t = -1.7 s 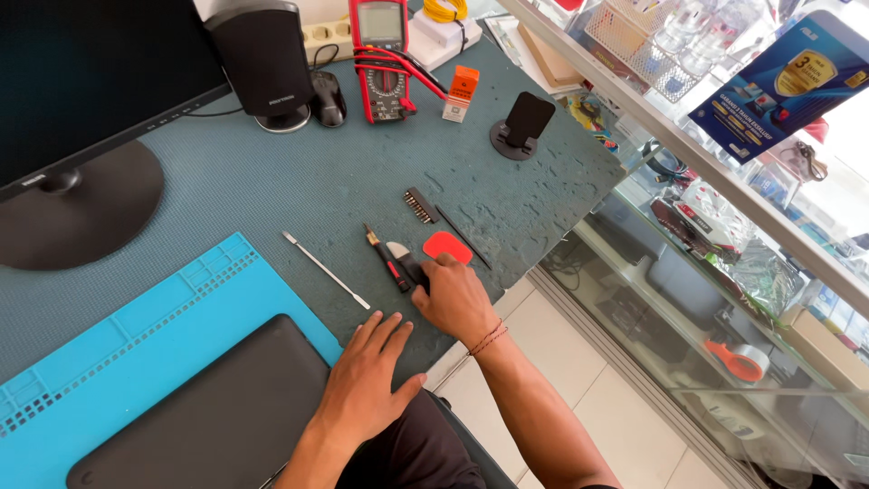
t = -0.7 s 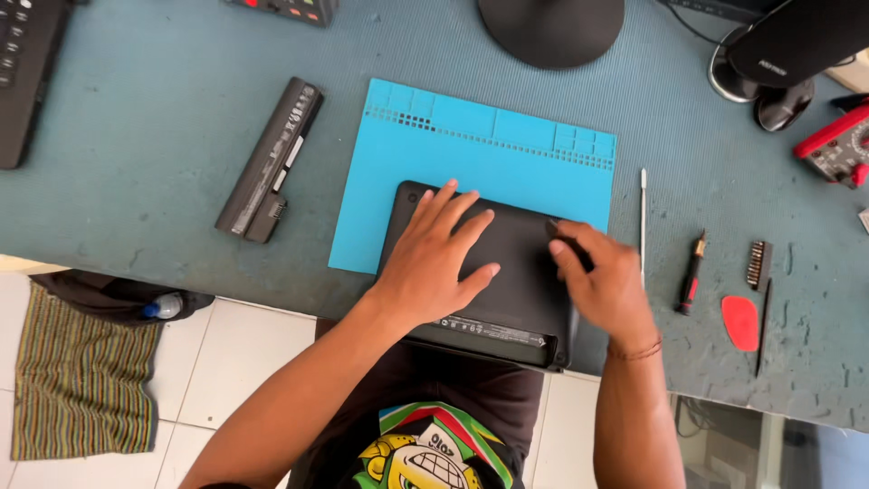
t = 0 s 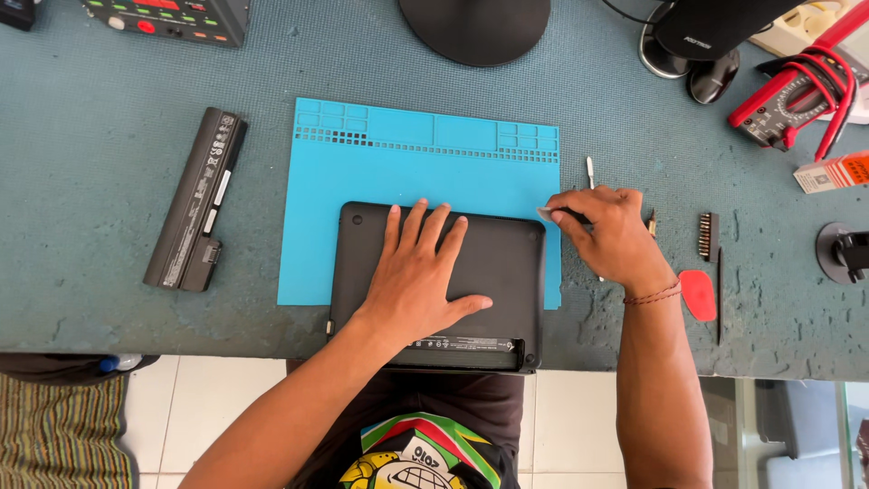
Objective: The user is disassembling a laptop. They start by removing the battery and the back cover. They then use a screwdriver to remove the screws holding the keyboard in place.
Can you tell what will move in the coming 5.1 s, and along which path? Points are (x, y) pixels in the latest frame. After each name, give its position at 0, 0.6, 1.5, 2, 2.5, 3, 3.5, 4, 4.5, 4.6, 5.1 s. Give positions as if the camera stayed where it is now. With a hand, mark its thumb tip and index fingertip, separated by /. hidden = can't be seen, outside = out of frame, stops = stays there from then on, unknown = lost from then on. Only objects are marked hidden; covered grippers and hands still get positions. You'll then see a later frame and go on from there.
black-handled pry tool with metal blade: (563, 215) (533, 209) (525, 214) (511, 215) (511, 213) (507, 211) (512, 213) (556, 213) (567, 254) (562, 258) (568, 255)
left hand: (487, 303)/(462, 221) (498, 308)/(467, 216) (501, 304)/(468, 215) (503, 300)/(463, 214) (501, 301)/(464, 215) (502, 297)/(464, 216) (510, 297)/(475, 211) (528, 290)/(484, 217) (542, 261)/(536, 225) (541, 259)/(542, 225) (540, 252)/(548, 228)
right hand: (555, 215)/(547, 208) (523, 215)/(528, 214) (510, 221)/(522, 220) (509, 220)/(520, 222) (506, 219)/(511, 223) (494, 220)/(499, 217) (522, 212)/(504, 219) (549, 221)/(546, 212) (563, 262)/(555, 242) (558, 264)/(550, 246) (566, 258)/(560, 239)

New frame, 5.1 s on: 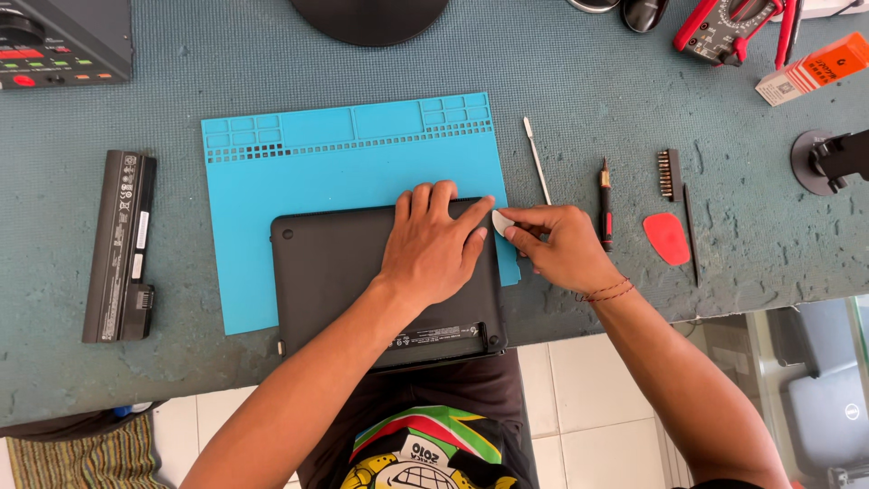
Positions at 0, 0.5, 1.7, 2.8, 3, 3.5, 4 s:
black-handled pry tool with metal blade: (513, 227) (515, 232) (508, 232) (479, 190) (458, 191) (453, 193) (438, 199)
left hand: (480, 231)/(487, 203) (481, 232)/(483, 205) (473, 228)/(473, 200) (477, 265)/(429, 201) (476, 266)/(422, 202) (476, 266)/(419, 205) (481, 263)/(414, 191)
right hand: (511, 231)/(503, 212) (512, 238)/(504, 219) (498, 228)/(499, 222) (476, 199)/(471, 198) (454, 203)/(453, 203) (458, 204)/(453, 202) (438, 207)/(433, 206)

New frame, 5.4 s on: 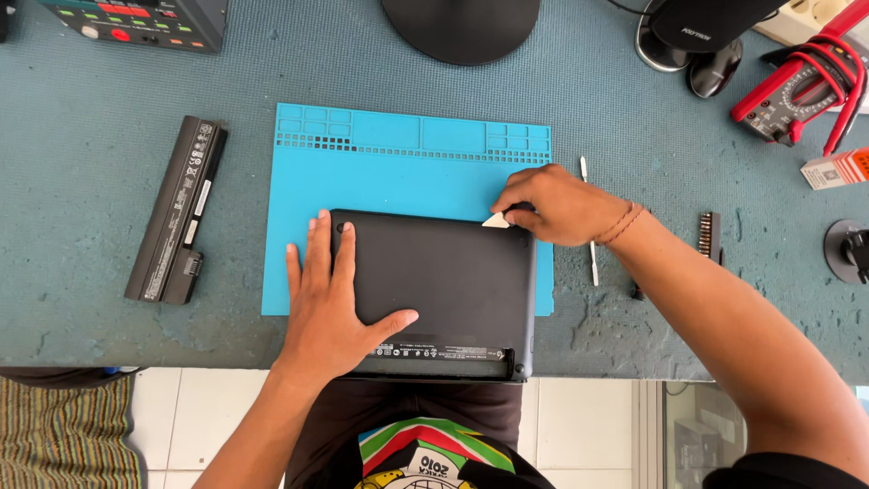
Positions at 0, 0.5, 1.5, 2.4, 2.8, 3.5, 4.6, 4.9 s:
small black laptop: (429, 297) (429, 298) (424, 297) (416, 298) stops
black-handled pry tool with metal blade: (505, 216) (491, 211) (412, 209) (344, 204) (344, 202) (345, 201) (320, 209) (306, 245)
left hand: (414, 313)/(348, 225) (415, 315)/(347, 224) (413, 314)/(339, 222) (404, 324)/(327, 222) (367, 285)/(305, 235) (393, 364)/(330, 259) (381, 345)/(314, 257) (383, 343)/(301, 260)
right hand: (509, 218)/(495, 215) (494, 203)/(482, 215) (407, 209)/(407, 218) (334, 205)/(340, 211) (330, 208)/(340, 211) (332, 209)/(341, 178) (318, 204)/(324, 212) (304, 242)/(313, 255)

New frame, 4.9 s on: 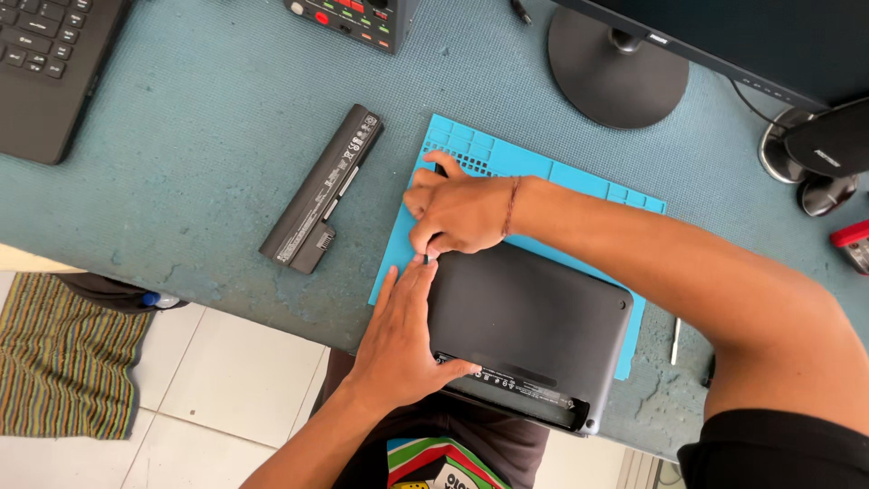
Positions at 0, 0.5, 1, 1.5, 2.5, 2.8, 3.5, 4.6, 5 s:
small black laptop: (525, 330) (526, 331) (522, 330) (520, 329) (527, 329) (524, 328) (523, 329) (505, 316) (523, 337)
black-handled pry tool with metal blade: (429, 251) (453, 173) (478, 220) (471, 218) (470, 220) (473, 221) (468, 221) (603, 465) (596, 461)
left hand: (480, 364)/(432, 267) (472, 369)/(443, 292) (473, 369)/(447, 296) (472, 368)/(446, 301) (480, 367)/(446, 308) (479, 366)/(443, 312) (477, 368)/(443, 311) (546, 377)/(546, 332) (461, 401)/(459, 338)
right hand: (429, 248)/(432, 263) (455, 174)/(460, 169) (475, 220)/(485, 220) (463, 219)/(474, 220) (460, 224)/(480, 227) (465, 225)/(483, 235) (463, 220)/(487, 228) (575, 445)/(581, 463) (573, 436)/(575, 434)

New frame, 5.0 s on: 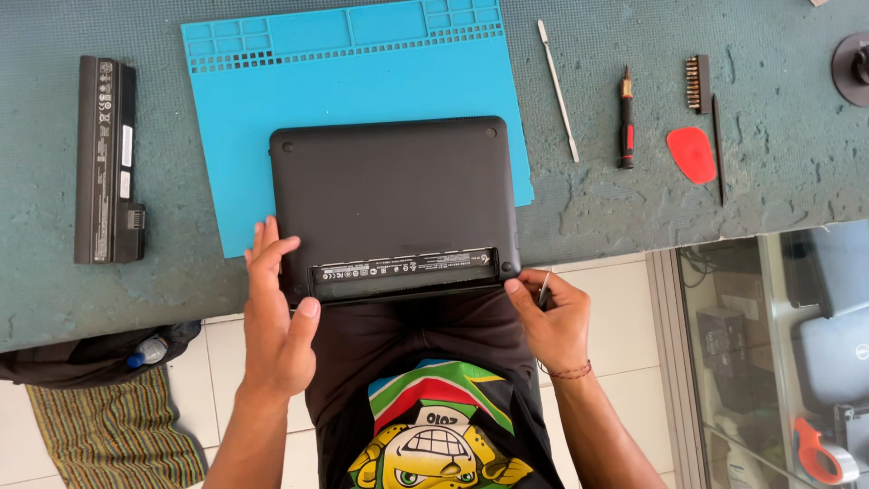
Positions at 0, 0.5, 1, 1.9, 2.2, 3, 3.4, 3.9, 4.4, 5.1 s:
black-handled pry tool with metal blade: (543, 295) (558, 293) (558, 290) (595, 268) (597, 274) (597, 268) (599, 269) (592, 279) (583, 285) (573, 315)
left hand: (313, 298)/(296, 240) (327, 297)/(303, 257) (295, 276)/(303, 253) (124, 294)/(208, 249) (126, 291)/(207, 250) (136, 293)/(218, 254) (149, 292)/(225, 249) (114, 290)/(200, 246) (213, 286)/(259, 252) (321, 271)/(282, 236)
right hand: (513, 284)/(515, 281) (524, 277)/(524, 280) (530, 273)/(524, 274) (553, 251)/(554, 264) (552, 258)/(557, 269) (554, 253)/(558, 266) (558, 260)/(557, 273) (546, 279)/(555, 290) (537, 279)/(543, 288) (521, 311)/(532, 320)

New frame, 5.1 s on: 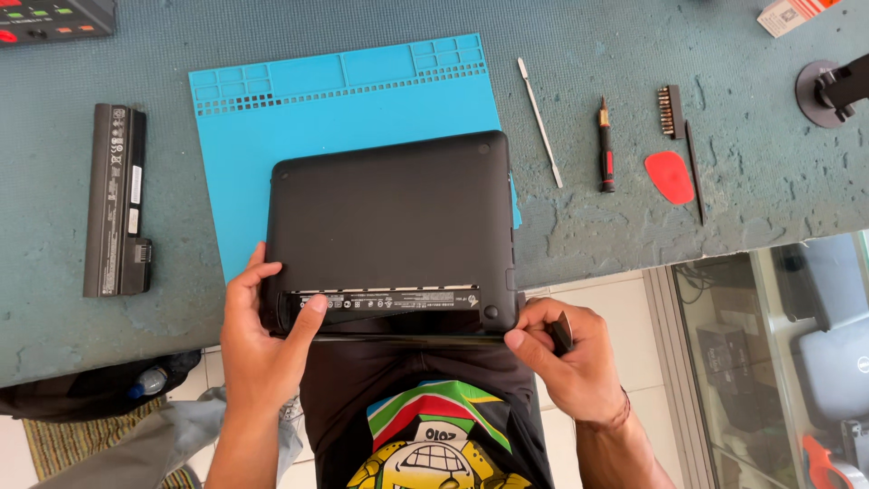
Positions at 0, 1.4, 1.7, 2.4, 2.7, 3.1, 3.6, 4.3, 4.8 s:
small black laptop: (391, 239) (427, 268) (527, 64) (403, 100) (404, 153) (398, 201) (394, 242) (395, 250) (393, 257)
black-handled pry tool with metal blade: (559, 334) (638, 289) outside (621, 232) (605, 250) (584, 266) (556, 290) (550, 299) (556, 289)
left hand: (317, 300)/(281, 268) (236, 322)/(273, 234) (88, 148)/outside (181, 178)/(150, 109) (225, 237)/(200, 190) (245, 253)/(233, 220) (276, 271)/(260, 247) (283, 270)/(281, 259) (293, 273)/(270, 254)
right hand: (510, 332)/(521, 341) (616, 261)/(608, 271) outside/(825, 174) (593, 213)/(557, 205) (573, 223)/(542, 233) (547, 248)/(537, 267) (522, 272)/(521, 280) (510, 277)/(513, 272) (507, 277)/(516, 266)

